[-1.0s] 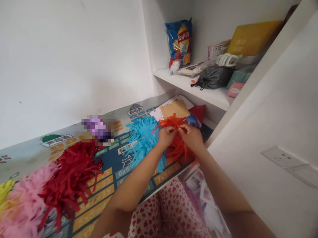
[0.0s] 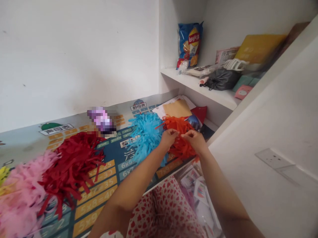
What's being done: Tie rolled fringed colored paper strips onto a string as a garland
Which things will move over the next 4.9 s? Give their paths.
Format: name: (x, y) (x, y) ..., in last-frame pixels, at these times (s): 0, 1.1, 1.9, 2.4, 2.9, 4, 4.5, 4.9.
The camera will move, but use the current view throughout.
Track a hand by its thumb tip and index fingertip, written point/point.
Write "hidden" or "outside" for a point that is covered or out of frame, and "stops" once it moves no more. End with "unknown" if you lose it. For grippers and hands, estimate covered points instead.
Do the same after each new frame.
orange fringed paper strip: (179, 134) (116, 123) (114, 190) (107, 187) (131, 182) (132, 182) (133, 182) (127, 187)
left hand: (177, 131)/(178, 133) (152, 138)/(155, 136) (121, 208)/(127, 190) (91, 210)/(103, 185) (125, 199)/(130, 185) (126, 199)/(129, 184) (127, 198)/(129, 183) (127, 197)/(130, 183)
right hand: (182, 133)/(185, 137) (96, 153)/(94, 160) (121, 213)/(116, 214) unknown

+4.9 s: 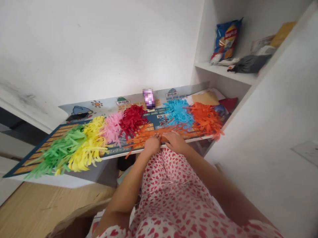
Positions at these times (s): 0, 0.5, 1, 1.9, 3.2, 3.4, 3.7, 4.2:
left hand: (160, 141)/(162, 137) (156, 139)/(157, 139) (151, 137)/(151, 140) (151, 136)/(149, 141) (152, 139)/(154, 138) (151, 138)/(154, 138) (150, 136)/(151, 139) (151, 135)/(149, 139)
right hand: (168, 143)/(164, 136) (166, 136)/(165, 136) (166, 133)/(167, 136) (165, 133)/(169, 137) (167, 136)/(167, 137) (163, 137)/(162, 137) (165, 133)/(167, 135) (165, 133)/(168, 134)

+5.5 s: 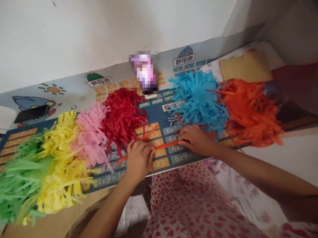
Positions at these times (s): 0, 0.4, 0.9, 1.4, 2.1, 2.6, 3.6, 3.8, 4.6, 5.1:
orange fringed paper strip: (166, 145) (167, 145) (168, 144) (167, 145) (170, 143) (168, 145) (173, 200) (168, 195) (145, 184) (154, 188)
left hand: (154, 149)/(154, 149) (155, 147)/(153, 149) (162, 151)/(163, 149) (160, 147)/(161, 147) (158, 149)/(161, 147) (168, 145)/(166, 149) (166, 178)/(171, 176) (162, 173)/(165, 170) (132, 164)/(138, 166) (147, 158)/(152, 159)
right hand: (179, 142)/(180, 142) (178, 140)/(181, 141) (174, 144)/(177, 145) (175, 143)/(174, 145) (179, 138)/(180, 138) unknown

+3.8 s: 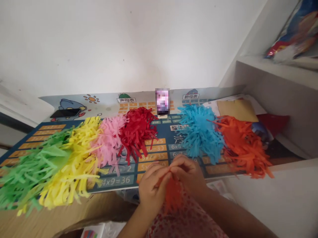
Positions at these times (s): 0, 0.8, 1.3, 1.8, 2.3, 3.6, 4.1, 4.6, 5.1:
orange fringed paper strip: (172, 189) (151, 185) (158, 190) (167, 184) (169, 176) (176, 187) (173, 213) (183, 220) (182, 219)
thin white ribbon piece: hidden hidden hidden hidden hidden hidden hidden (214, 202) (300, 207)
left hand: (169, 173)/(172, 171) (144, 164)/(146, 171) (157, 161)/(159, 165) (166, 168)/(169, 170) (167, 175)/(168, 167) (178, 178)/(179, 178) (178, 204)/(181, 207) (198, 209)/(193, 213) (196, 202)/(192, 205)

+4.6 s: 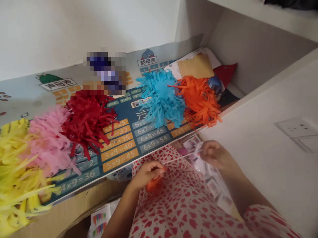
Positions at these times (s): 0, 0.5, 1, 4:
orange fringed paper strip: (155, 183) (156, 181) (147, 183) (134, 174)
thin white ribbon piece: (183, 157) (235, 137) (156, 155) (197, 117)
left hand: (166, 170)/(164, 173) (166, 164)/(164, 168) (143, 162)/(142, 160) (156, 176)/(160, 171)
right hand: (203, 150)/(201, 153) (245, 136)/(241, 132) (153, 163)/(153, 162) (167, 91)/(167, 92)

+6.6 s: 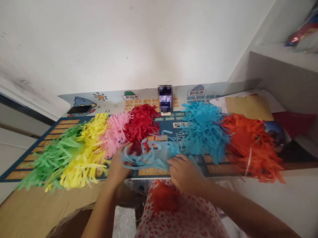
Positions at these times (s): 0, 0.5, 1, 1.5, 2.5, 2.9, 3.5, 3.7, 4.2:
blue fringed paper strip: (157, 155) (168, 160) (168, 161) (163, 160) (169, 159) (174, 156) stops
left hand: (135, 151)/(135, 146) (170, 173)/(171, 160) (166, 167)/(172, 164) (173, 185)/(172, 170) (154, 170)/(158, 155) (165, 156)/(165, 157) (164, 152)/(162, 154) (165, 152)/(162, 154) (166, 154)/(168, 152)
right hand: (172, 175)/(169, 172) (177, 174)/(172, 173) (172, 180)/(171, 167) (174, 164)/(173, 158) (185, 166)/(181, 163) (182, 154)/(186, 159) (181, 152)/(185, 155) (181, 152)/(185, 154) (183, 150)/(186, 148)

